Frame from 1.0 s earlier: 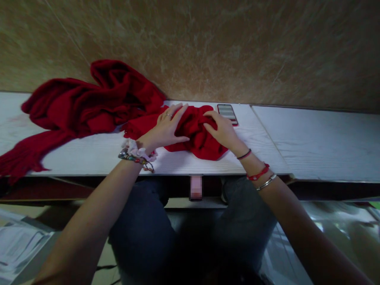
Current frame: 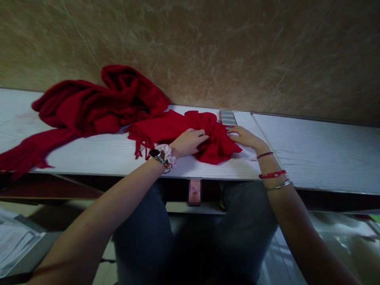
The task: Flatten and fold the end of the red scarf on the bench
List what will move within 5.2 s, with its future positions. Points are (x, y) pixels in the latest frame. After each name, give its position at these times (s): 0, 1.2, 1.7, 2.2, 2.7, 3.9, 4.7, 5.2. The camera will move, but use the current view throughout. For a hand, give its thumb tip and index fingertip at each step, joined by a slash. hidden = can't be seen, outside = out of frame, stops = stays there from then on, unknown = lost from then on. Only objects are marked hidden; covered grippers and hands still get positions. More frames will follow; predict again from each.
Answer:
red fringed scarf: (193, 127) (169, 130) (152, 123) (149, 119) (149, 119) (159, 124) (168, 122) (178, 98)
left hand: (200, 148)/(209, 139) (154, 108)/(134, 78) (182, 139)/(182, 125) (175, 133)/(176, 118) (167, 129)/(171, 122) (195, 128)/(197, 119) (155, 99)/(155, 100) unknown
right hand: (228, 137)/(224, 136) (217, 140)/(217, 131) (215, 140)/(209, 131) (238, 135)/(236, 131) (230, 133)/(225, 131) (243, 135)/(239, 128) (256, 114)/(254, 114) (323, 66)/(325, 71)

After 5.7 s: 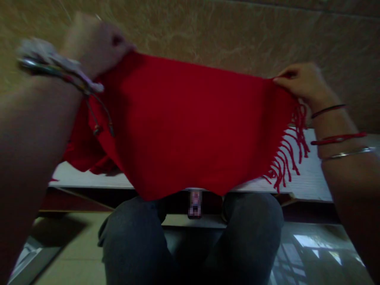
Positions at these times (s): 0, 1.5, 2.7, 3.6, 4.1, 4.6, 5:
red fringed scarf: (169, 127) (184, 156) (184, 164) stops
smartphone in red case: (227, 130) (227, 130) (218, 118) (203, 104) stops
left hand: (133, 52)/(134, 60) (191, 140)/(188, 133) (197, 129)/(194, 126) (199, 124)/(197, 120) (199, 123)/(199, 115) unknown
right hand: (274, 81)/(275, 80) (212, 165)/(208, 152) (214, 121)/(222, 115) (200, 91)/(212, 80) (199, 99)/(214, 85) (198, 100)/(216, 88) (198, 103)/(217, 93)

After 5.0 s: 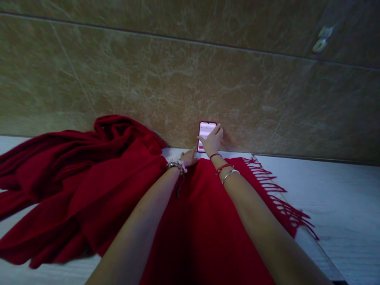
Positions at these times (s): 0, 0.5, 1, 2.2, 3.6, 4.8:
red fringed scarf: (183, 206) (180, 203) (176, 205) (178, 210) (174, 189) (171, 187)
left hand: (198, 159)/(199, 148) (191, 161)/(191, 152) (191, 180)/(190, 169) (197, 190)/(194, 177) unknown
right hand: (199, 135)/(219, 124) (215, 153)/(223, 144) (241, 180)/(241, 171) (213, 197)/(214, 180) (231, 203)/(227, 187) (245, 231)/(237, 214)

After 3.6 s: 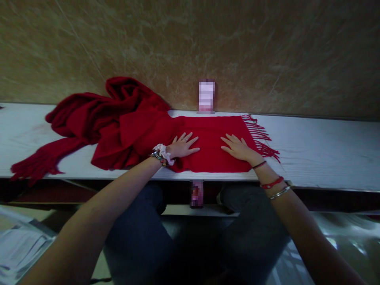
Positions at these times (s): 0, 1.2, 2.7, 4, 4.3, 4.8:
right hand: (222, 147)/(221, 138) (230, 161)/(225, 152) (241, 137)/(238, 139) (237, 143)/(231, 145) (231, 146)/(225, 144) (232, 145)/(221, 138)

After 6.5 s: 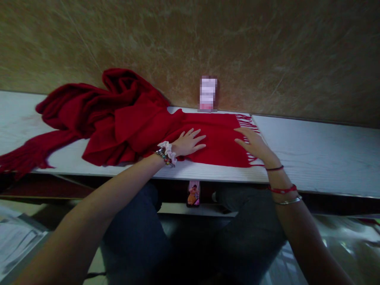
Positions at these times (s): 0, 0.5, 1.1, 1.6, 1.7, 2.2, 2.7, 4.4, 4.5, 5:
red fringed scarf: (173, 133) (174, 135) (179, 138) (179, 139) (180, 139) (183, 143) (196, 144) (195, 146) stops
left hand: (205, 144)/(206, 136) (202, 142)/(201, 132) (198, 149)/(195, 132) (196, 151)/(194, 132) (196, 153)/(194, 132) (195, 140)/(192, 129) (208, 141)/(208, 131) (198, 134)/(196, 127) stops
right hand: (233, 141)/(230, 133) (241, 155)/(237, 140) (215, 133)/(216, 123) (230, 134)/(230, 127) (240, 133)/(240, 127) (212, 126)/(213, 119) (236, 129)/(238, 124) (233, 121)/(235, 116) (217, 123)/(217, 117) (225, 124)/(225, 119)

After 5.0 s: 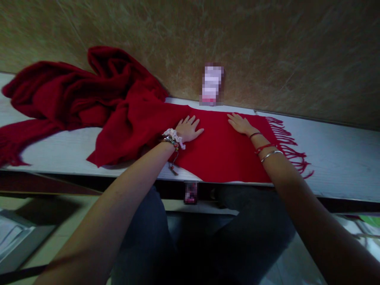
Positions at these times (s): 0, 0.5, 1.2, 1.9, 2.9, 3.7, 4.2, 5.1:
red fringed scarf: (195, 144) (195, 144) (195, 144) (197, 143) (195, 138) (198, 138) stops

